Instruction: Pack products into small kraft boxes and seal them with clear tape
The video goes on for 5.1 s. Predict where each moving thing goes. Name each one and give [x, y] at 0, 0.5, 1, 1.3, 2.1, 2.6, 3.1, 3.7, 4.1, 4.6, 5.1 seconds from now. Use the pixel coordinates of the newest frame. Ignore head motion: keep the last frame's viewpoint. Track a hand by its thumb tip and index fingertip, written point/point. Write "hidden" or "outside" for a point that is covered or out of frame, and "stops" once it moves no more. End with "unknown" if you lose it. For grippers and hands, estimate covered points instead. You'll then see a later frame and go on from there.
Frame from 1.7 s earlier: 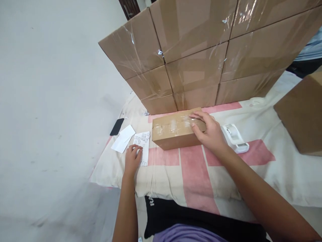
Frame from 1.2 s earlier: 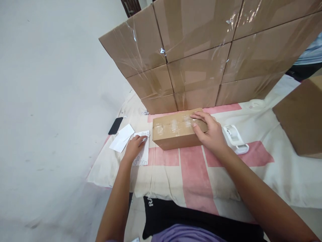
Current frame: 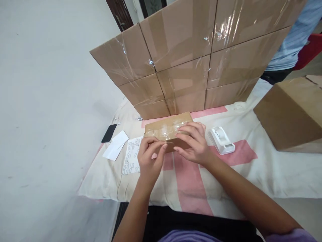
small white sticker label: [170, 142] [178, 143] [181, 146] [181, 149] [177, 149] [177, 149] [176, 149] [176, 154] stops
left hand: [161, 145]/[162, 144] [175, 142]/[176, 145] [177, 145]/[177, 149] [177, 148]/[177, 152] [177, 153]/[176, 150] [176, 155]/[177, 153] [174, 154]/[176, 156] [173, 155]/[174, 158] stops
right hand: [175, 146]/[175, 138] [181, 146]/[177, 145] [185, 148]/[183, 152] [185, 148]/[186, 156] [178, 150]/[183, 156] [179, 151]/[181, 157] [177, 153]/[182, 157] [177, 159]/[180, 160] stops

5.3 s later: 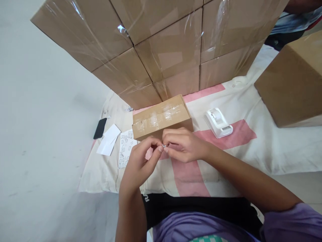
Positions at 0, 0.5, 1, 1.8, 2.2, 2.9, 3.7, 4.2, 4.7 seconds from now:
small white sticker label: [164, 146] [164, 145] [164, 145] [153, 142] [157, 146] [188, 114] [185, 124] [185, 121] [185, 119]
left hand: [162, 147]/[161, 151] [161, 146]/[160, 152] [162, 147]/[160, 152] [152, 142]/[152, 148] [153, 145]/[153, 151] [137, 119]/[138, 113] stops
right hand: [164, 149]/[169, 152] [165, 144]/[170, 151] [164, 146]/[170, 152] [166, 139]/[171, 143] [159, 148]/[160, 148] [191, 116]/[189, 115] [188, 133]/[184, 129] [186, 135]/[181, 119] [190, 127]/[183, 118]

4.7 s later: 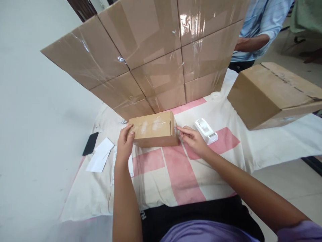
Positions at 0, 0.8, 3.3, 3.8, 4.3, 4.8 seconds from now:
small kraft box: [153, 130] [153, 130] [310, 152] [302, 151] [281, 131] [275, 105]
kraft box with rough top seam: [272, 95] [272, 95] [263, 90] [264, 89] [258, 79] [248, 66]
left hand: [133, 132]/[133, 126] [133, 131]/[134, 125] [147, 141]/[152, 140] [149, 140]/[154, 141] [151, 140]/[155, 141] [152, 139]/[156, 142]
right hand: [181, 135]/[174, 127] [181, 135]/[175, 132] [293, 185]/outside [275, 181]/outside [262, 160]/outside [270, 131]/[321, 111]

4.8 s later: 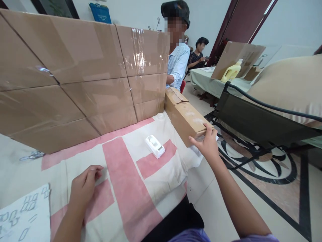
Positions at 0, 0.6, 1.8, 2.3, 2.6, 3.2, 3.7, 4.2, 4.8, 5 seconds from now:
small kraft box: [189, 122] [185, 110] [161, 110] stops
kraft box with rough top seam: [174, 97] [171, 91] hidden hidden hidden hidden hidden hidden hidden hidden
small kraft box: hidden hidden [9, 107] [4, 98] [2, 100] outside outside outside [82, 158] [82, 158]
pink wet wipes pack: hidden hidden [0, 123] [2, 132] [11, 130] outside hidden outside [58, 218] [93, 199]
right hand: [189, 138]/[204, 124] [188, 121]/[199, 108] outside outside unknown

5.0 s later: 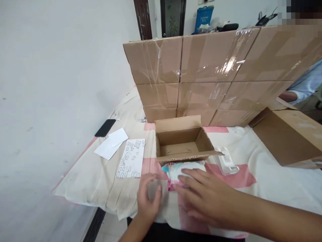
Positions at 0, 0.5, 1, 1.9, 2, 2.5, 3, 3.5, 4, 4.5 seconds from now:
small kraft box: [183, 142] [183, 140] [184, 143] [186, 147] [186, 147] [188, 147] [188, 149] [186, 151] [185, 149] [182, 151]
pink wet wipes pack: [184, 175] [188, 190] [184, 108] [176, 144] [176, 145] [186, 148] [186, 148] hidden hidden hidden
left hand: [160, 185]/[157, 173] [169, 151]/[157, 124] unknown
right hand: [192, 207]/[174, 187] [188, 203]/[173, 167] [180, 126]/[179, 96] [180, 154]/[177, 141] [182, 155]/[177, 142] [221, 131]/[211, 132] [238, 154]/[207, 143] [215, 146]/[206, 143] [215, 144]/[204, 143] [243, 153]/[234, 157]

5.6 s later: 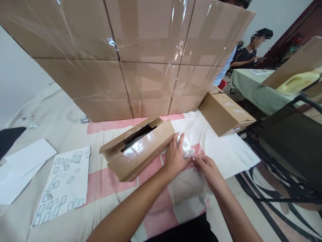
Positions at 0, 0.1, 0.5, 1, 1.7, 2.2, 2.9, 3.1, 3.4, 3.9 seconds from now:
small kraft box: [139, 149] [139, 149] [139, 149] [139, 149] [150, 142] [155, 144] [156, 145] [155, 145] [154, 146] [153, 139]
piece of clear tape: [193, 157] [191, 158] [191, 155] [191, 158] [157, 124] [144, 125] [146, 126] [146, 125] [147, 125] hidden
left hand: [192, 155]/[185, 134] [192, 155]/[185, 134] [191, 155]/[184, 135] [189, 157]/[184, 136] [148, 144]/[149, 129] [156, 143]/[146, 133] [156, 144]/[146, 130] [156, 145]/[146, 129] [156, 146]/[148, 132] [169, 164]/[150, 128]
right hand: [193, 155]/[195, 164] [192, 154]/[193, 163] [190, 153]/[194, 163] [192, 157]/[193, 166] [159, 123]/[161, 131] [145, 123]/[147, 128] [145, 126]/[152, 128] [144, 126]/[152, 126] [145, 126]/[159, 123] [154, 125]/[158, 119]

